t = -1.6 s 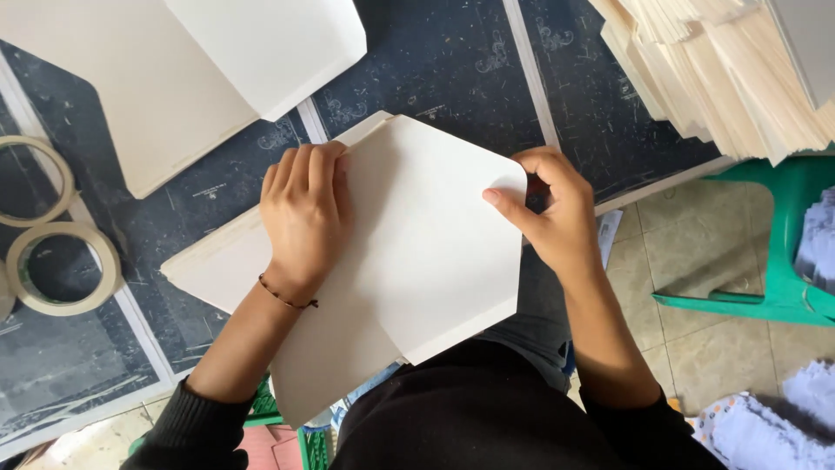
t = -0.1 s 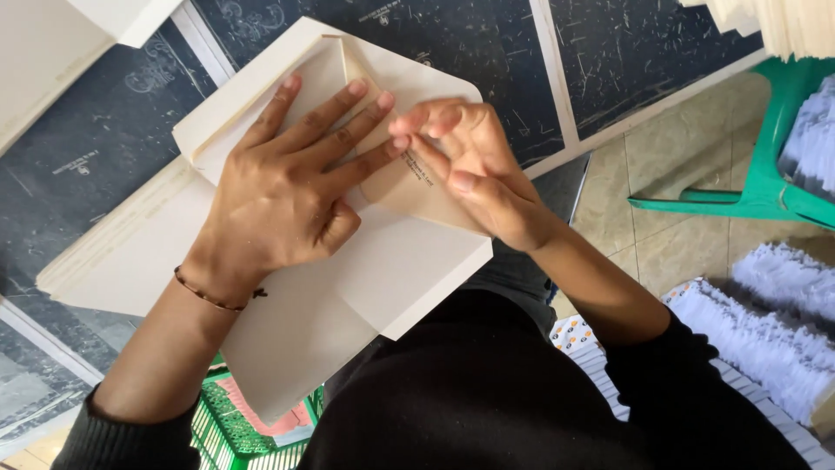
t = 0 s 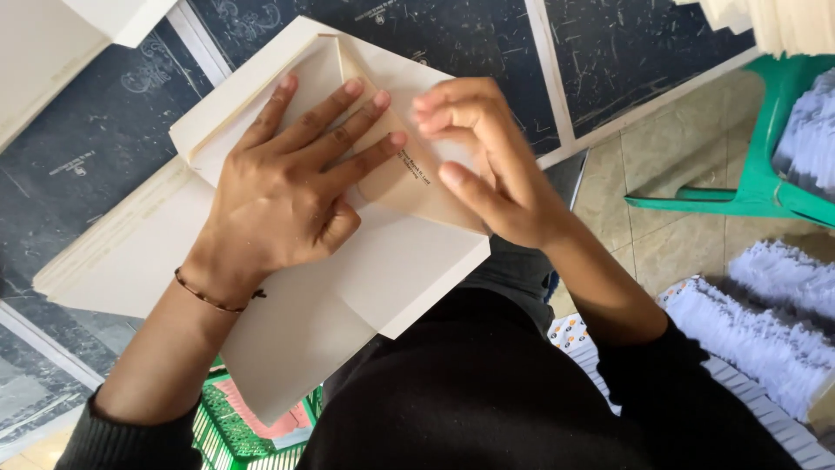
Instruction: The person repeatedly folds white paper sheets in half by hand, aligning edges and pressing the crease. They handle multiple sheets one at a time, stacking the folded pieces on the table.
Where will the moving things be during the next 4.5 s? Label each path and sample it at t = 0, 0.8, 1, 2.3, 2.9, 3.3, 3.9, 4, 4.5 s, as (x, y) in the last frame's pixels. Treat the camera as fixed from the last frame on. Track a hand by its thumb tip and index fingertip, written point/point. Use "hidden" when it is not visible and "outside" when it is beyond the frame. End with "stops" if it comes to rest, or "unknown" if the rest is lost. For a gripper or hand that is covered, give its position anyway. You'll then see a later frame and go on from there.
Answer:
white die-cut paper sheet: (326, 242) (49, 81) outside stops
white die-cut paper sheet: hidden (241, 362) (241, 362) (279, 272) (298, 272) (319, 259) (302, 252) (300, 247) (305, 243)
left hand: (344, 187)/(403, 138) outside (146, 184)/(160, 143) (160, 140)/(201, 143) (274, 109)/(262, 107) (238, 83)/(245, 88) (294, 119)/(304, 123) (287, 119)/(300, 124) (354, 147)/(376, 102)

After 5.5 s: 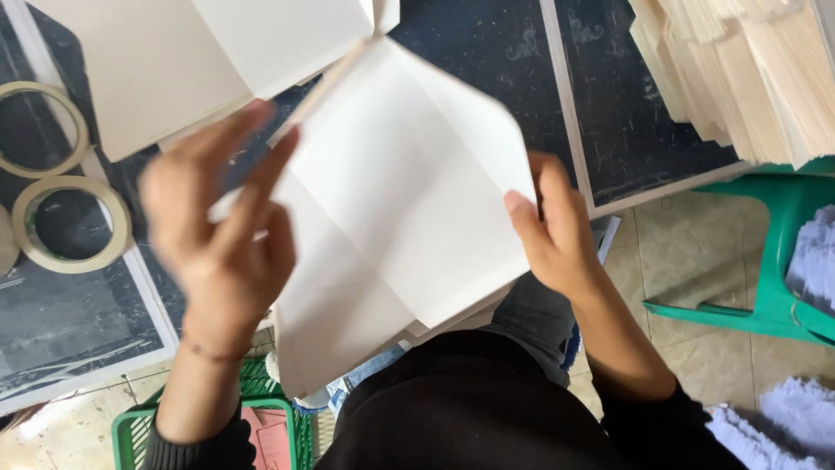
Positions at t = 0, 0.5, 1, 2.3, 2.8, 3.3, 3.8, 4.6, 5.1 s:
white die-cut paper sheet: (359, 222) (203, 3) stops
white die-cut paper sheet: hidden (356, 258) (366, 245) (378, 257) (372, 251) (374, 255) (371, 259) (356, 265) (353, 214)
left hand: (241, 177)/(296, 136) (284, 166)/(316, 114) (348, 137)/(342, 128) (357, 162)/(356, 169) (366, 131)/(363, 135) (397, 150)/(403, 142) (417, 165)/(439, 137) (409, 167)/(449, 156) (286, 220)/(340, 168)
right hand: (510, 194)/(504, 165) (368, 53)/(372, 14) (394, 131)/(385, 107) (393, 131)/(406, 153) (481, 153)/(480, 111) (491, 190)/(503, 148) (430, 249)/(430, 177) (484, 233)/(486, 222) (515, 182)/(511, 145)

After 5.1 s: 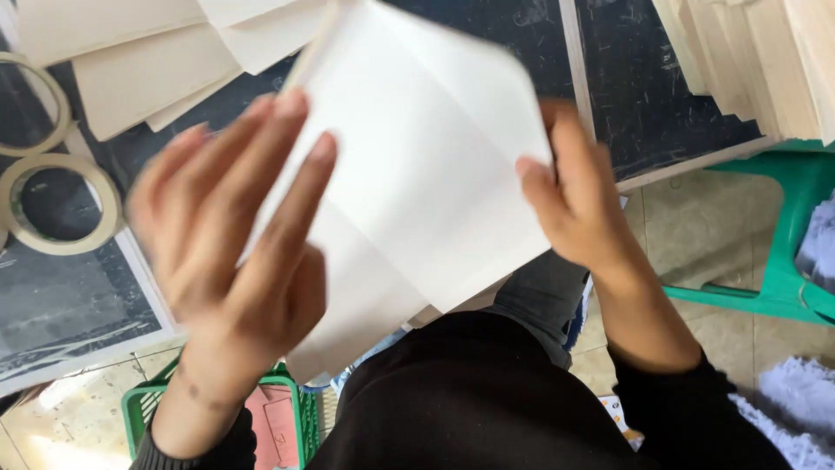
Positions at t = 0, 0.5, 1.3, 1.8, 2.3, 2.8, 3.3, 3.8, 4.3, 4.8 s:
white die-cut paper sheet: (352, 196) outside stops
white die-cut paper sheet: hidden (360, 257) (368, 236) (372, 235) (359, 234) (375, 239) (375, 243) (375, 239) stops
left hand: (272, 204)/(329, 147) (288, 177)/(321, 118) (325, 129)/(340, 123) (341, 141)/(335, 115) (340, 131)/(345, 107) (342, 124)/(343, 114) (360, 148)/(359, 148) (362, 122)/(357, 124) (405, 153)/(407, 150) (387, 153)/(402, 124)

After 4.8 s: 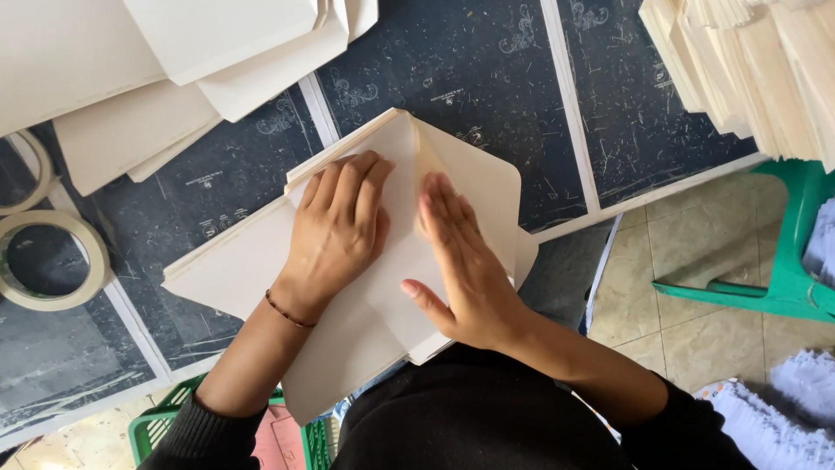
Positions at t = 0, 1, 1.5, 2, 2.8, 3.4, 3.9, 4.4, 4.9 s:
white die-cut paper sheet: (372, 268) (364, 249) (142, 27) stops
white die-cut paper sheet: hidden hidden (342, 300) (359, 273) (358, 277) (360, 279) (359, 281) (361, 293) (359, 279)
left hand: (372, 193)/(387, 164) (321, 258)/(375, 218) (270, 216)/(280, 161) (325, 176)/(319, 160) (337, 176)/(321, 156) (342, 179)/(327, 158) (331, 168)/(323, 157) (364, 209)/(349, 195) (344, 158)/(347, 161)
right hand: (404, 282)/(422, 198) (518, 214)/(519, 178) unknown

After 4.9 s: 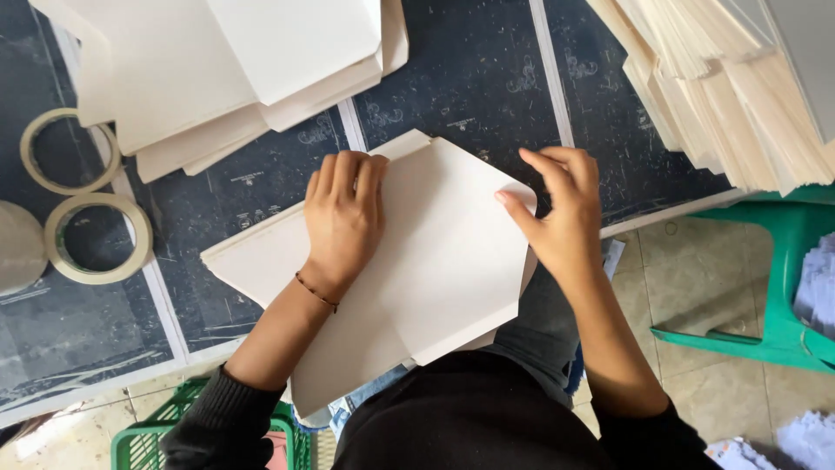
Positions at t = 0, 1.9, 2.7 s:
white die-cut paper sheet: (378, 272) (204, 39) (204, 39)
white die-cut paper sheet: hidden (364, 294) (376, 281)
left hand: (375, 165)/(377, 169) (327, 205)/(326, 175) (359, 187)/(350, 172)

